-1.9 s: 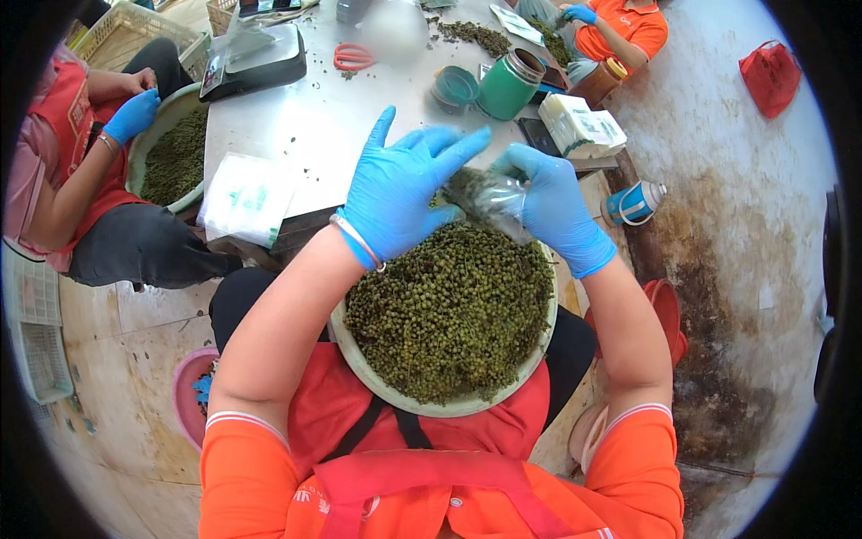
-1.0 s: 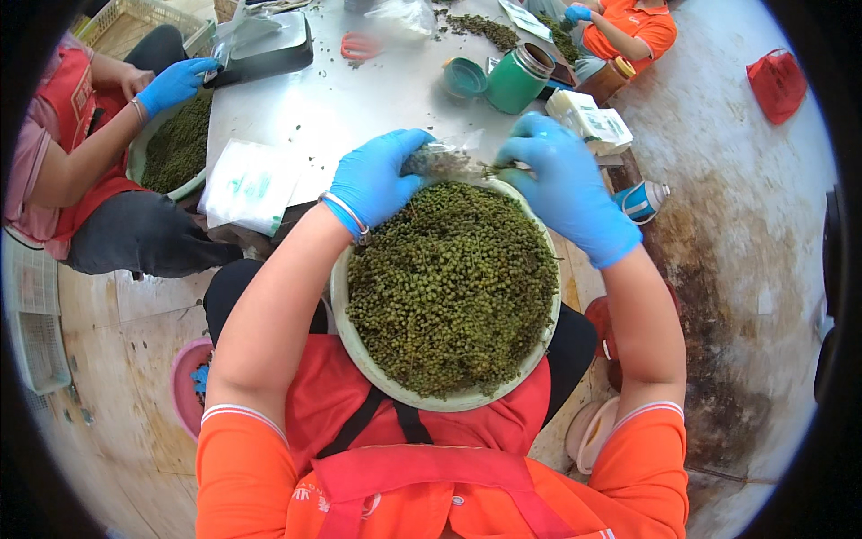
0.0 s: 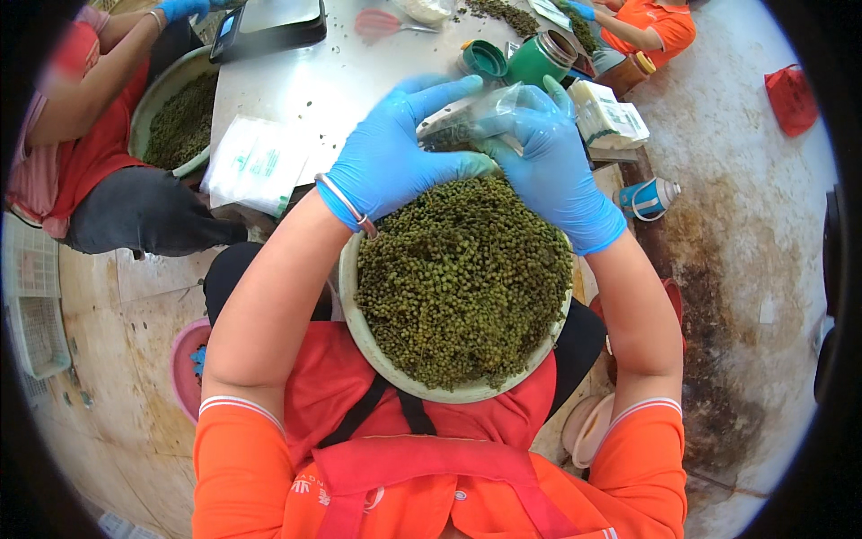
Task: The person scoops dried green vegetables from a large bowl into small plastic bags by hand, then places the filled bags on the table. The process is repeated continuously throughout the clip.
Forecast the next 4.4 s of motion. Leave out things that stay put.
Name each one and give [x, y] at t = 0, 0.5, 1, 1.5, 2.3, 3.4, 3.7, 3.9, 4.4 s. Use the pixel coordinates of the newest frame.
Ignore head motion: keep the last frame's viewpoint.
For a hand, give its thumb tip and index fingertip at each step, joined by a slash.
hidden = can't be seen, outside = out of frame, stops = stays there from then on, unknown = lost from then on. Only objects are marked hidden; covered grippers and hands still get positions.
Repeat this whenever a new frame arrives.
small clear plastic bag of green vegetables: [469, 128] [321, 96] [271, 4] stops
left hand: [472, 157]/[475, 92] [309, 77]/[300, 79] [404, 178]/[400, 148] [505, 227]/[520, 193] [455, 243]/[458, 234] [228, 394]/[202, 387] [281, 196]/[264, 180] [302, 165]/[288, 165] [333, 152]/[318, 146]
right hand: [483, 141]/[473, 121] [487, 206]/[486, 169] [491, 216]/[486, 195] [511, 234]/[527, 211] [511, 243]/[527, 226] [504, 246]/[500, 215] [497, 249]/[496, 215] [499, 251]/[502, 208] [486, 222]/[495, 180]

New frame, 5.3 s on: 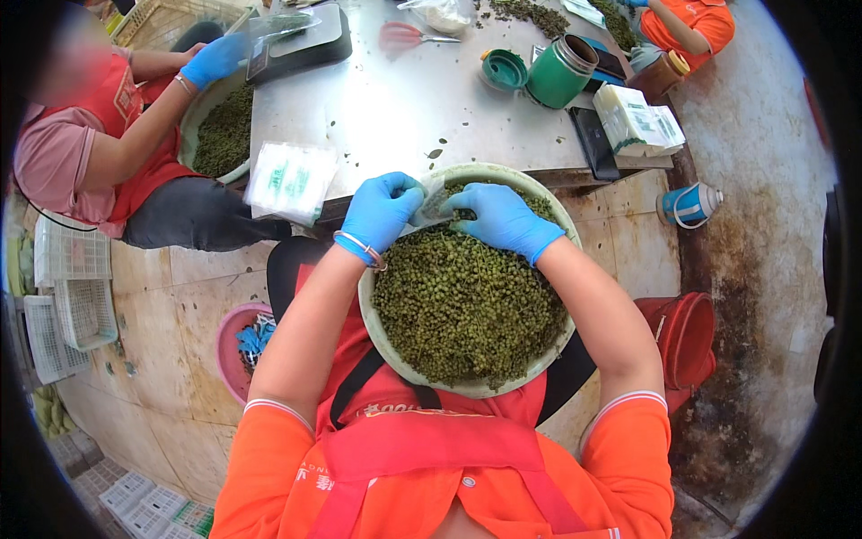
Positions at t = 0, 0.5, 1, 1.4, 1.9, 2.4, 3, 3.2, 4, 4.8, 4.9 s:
small clear plastic bag of green vegetables: [434, 205] [467, 202] [464, 195] [469, 195] [483, 188] [488, 191] [505, 185] [507, 184] [486, 198] [471, 187] [463, 184]
left hand: [415, 194]/[421, 192] [466, 200]/[464, 194] [471, 218]/[472, 208] [482, 229]/[486, 218] [479, 219]/[482, 207] [488, 228]/[490, 216] [496, 216]/[498, 204] [498, 214]/[502, 202] [449, 210]/[476, 165] [462, 213]/[474, 164] [456, 212]/[468, 165]
right hand: [456, 227]/[449, 210] [487, 216]/[484, 204] [497, 245]/[498, 222] [480, 233]/[493, 207] [511, 233]/[515, 209] [498, 231]/[512, 211] [513, 211]/[518, 193] [508, 206]/[520, 196] [521, 220]/[521, 190] [522, 204]/[517, 175] [529, 203]/[528, 165]

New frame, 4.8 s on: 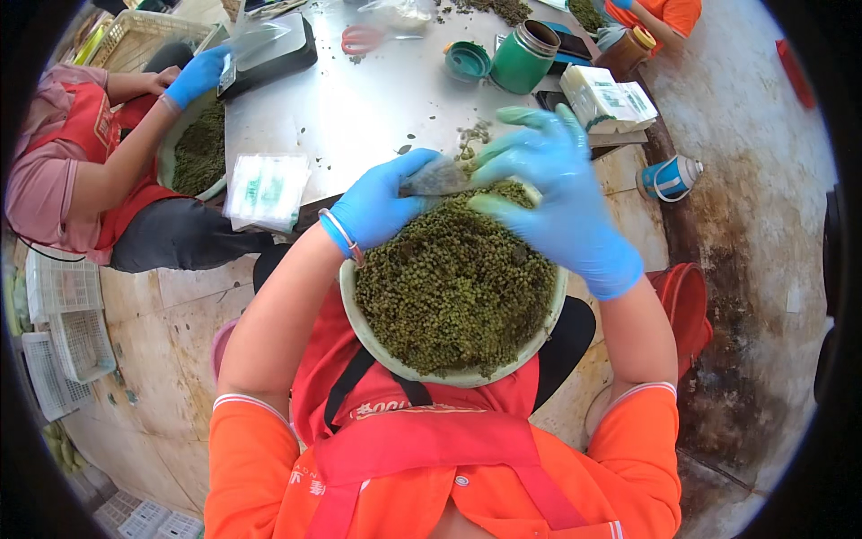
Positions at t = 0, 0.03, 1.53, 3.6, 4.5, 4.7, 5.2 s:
small clear plastic bag of green vegetables: [439, 177] [432, 175] [442, 189] [284, 124] stops
small clear plastic bag of green vegetables: hidden hidden hidden [266, 191] [398, 200] [404, 199] [427, 195]
left hand: [433, 203]/[441, 155] [427, 203]/[435, 156] [435, 213]/[435, 168] [291, 171]/[283, 183] [389, 185]/[389, 183] [394, 184]/[391, 183] [433, 183]/[430, 178]
right hand: [489, 187]/[480, 158] [494, 184]/[489, 147] [455, 184]/[452, 169] [461, 184]/[449, 167] [441, 212]/[430, 183] [450, 209]/[437, 186] [460, 199]/[459, 182]

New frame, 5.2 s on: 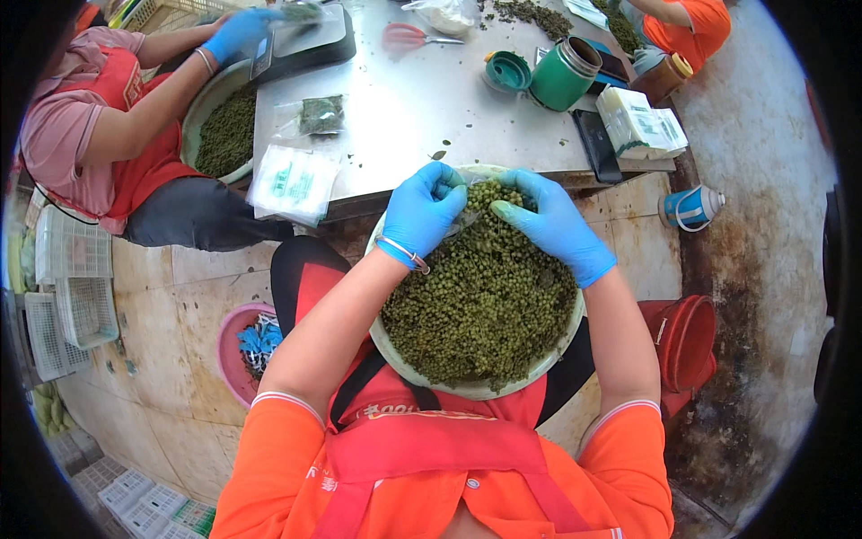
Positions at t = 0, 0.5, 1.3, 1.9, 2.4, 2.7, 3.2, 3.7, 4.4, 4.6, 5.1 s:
small clear plastic bag of green vegetables: [458, 205] [475, 191] [489, 186] [496, 163] [490, 192] [478, 188] [494, 216] [494, 212] [470, 175] [483, 183] [357, 107]
left hand: [465, 194]/[462, 187] [469, 208]/[473, 198] [482, 199]/[482, 190] [496, 201]/[498, 185] [473, 210]/[478, 171] [475, 214]/[477, 176] [478, 234]/[498, 183] [488, 231]/[489, 176] [459, 204]/[469, 155] [467, 217]/[477, 154] [337, 103]/[336, 101]
right hand: [492, 213]/[492, 195] [494, 210]/[503, 187] [506, 218]/[511, 193] [508, 194]/[510, 179] [532, 200]/[538, 177] [519, 212]/[522, 193] [499, 207]/[509, 180] [487, 204]/[500, 187] [506, 219]/[507, 184] [496, 202]/[480, 191] [482, 203]/[488, 180]

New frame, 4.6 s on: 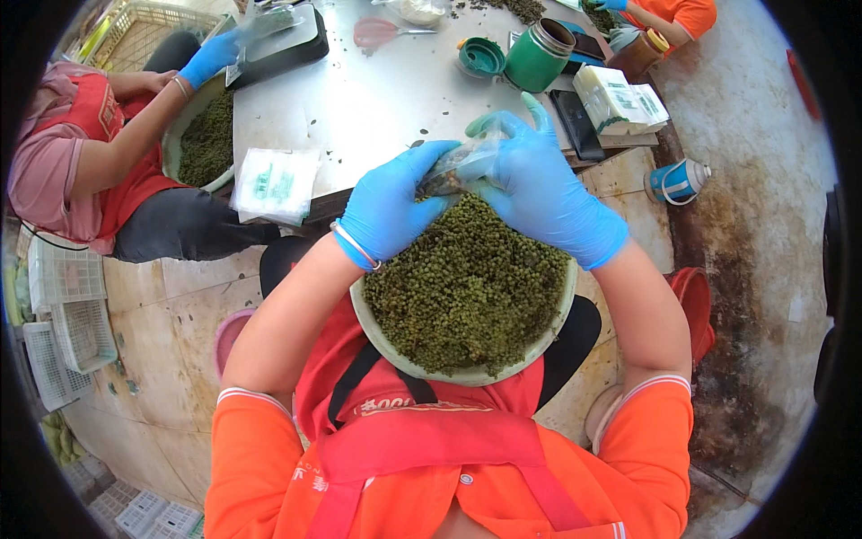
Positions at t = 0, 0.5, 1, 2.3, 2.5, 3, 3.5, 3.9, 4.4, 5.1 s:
small clear plastic bag of green vegetables: [461, 166] [331, 103] [292, 120] stops
small clear plastic bag of green vegetables: hidden hidden hidden [463, 191] [459, 185] [477, 184] [492, 179] [501, 174] [470, 117] [422, 191]
left hand: [448, 202]/[453, 139] [312, 101]/[311, 99] [315, 178]/[293, 168] [457, 191]/[457, 178] [454, 199]/[454, 170] [467, 205]/[473, 172] [482, 197]/[487, 168] [484, 192]/[490, 166] [448, 97]/[452, 95] [411, 172]/[409, 169]
right hand: [475, 184]/[458, 175] [463, 188]/[468, 165] [469, 214]/[458, 194] [481, 209]/[481, 182] [479, 210]/[487, 179] [492, 198]/[500, 176] [501, 197]/[497, 172] [494, 193]/[500, 169] [427, 230]/[415, 195] [451, 218]/[450, 194]

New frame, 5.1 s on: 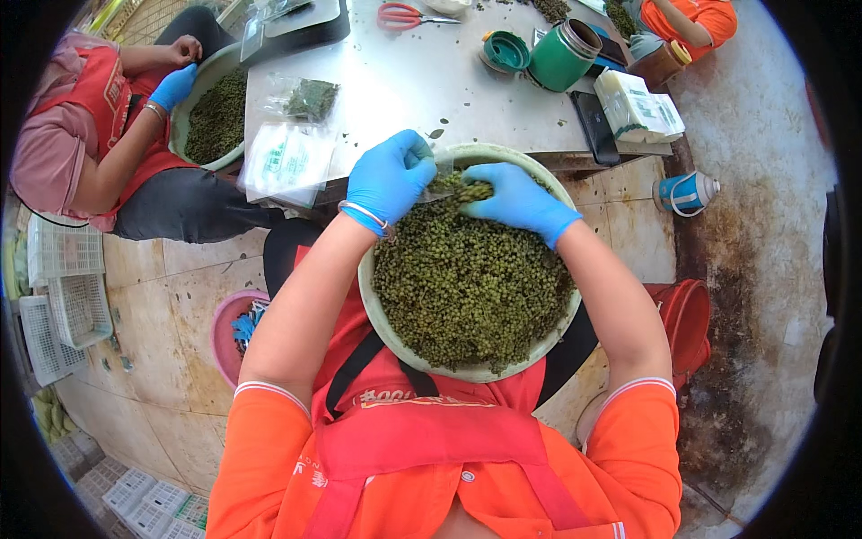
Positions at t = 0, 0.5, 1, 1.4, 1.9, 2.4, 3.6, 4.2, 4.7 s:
small clear plastic bag of green vegetables: [438, 182] [467, 165] [480, 167] [475, 172] [489, 165] [483, 167] [452, 161] [468, 189] [456, 175]
left hand: [428, 162]/[425, 159] [462, 169]/[458, 164] [472, 183]/[472, 174] [481, 201]/[487, 188] [479, 186]/[481, 175] [493, 201]/[495, 187] [437, 180]/[439, 142] [452, 214]/[467, 151] [443, 205]/[441, 151]
right hand: [465, 212]/[465, 187] [492, 201]/[492, 167] [497, 197]/[509, 161] [485, 193]/[493, 165] [496, 198]/[511, 177] [493, 191]/[501, 173] [526, 188]/[540, 178] [459, 211]/[439, 196] [475, 198]/[474, 183]

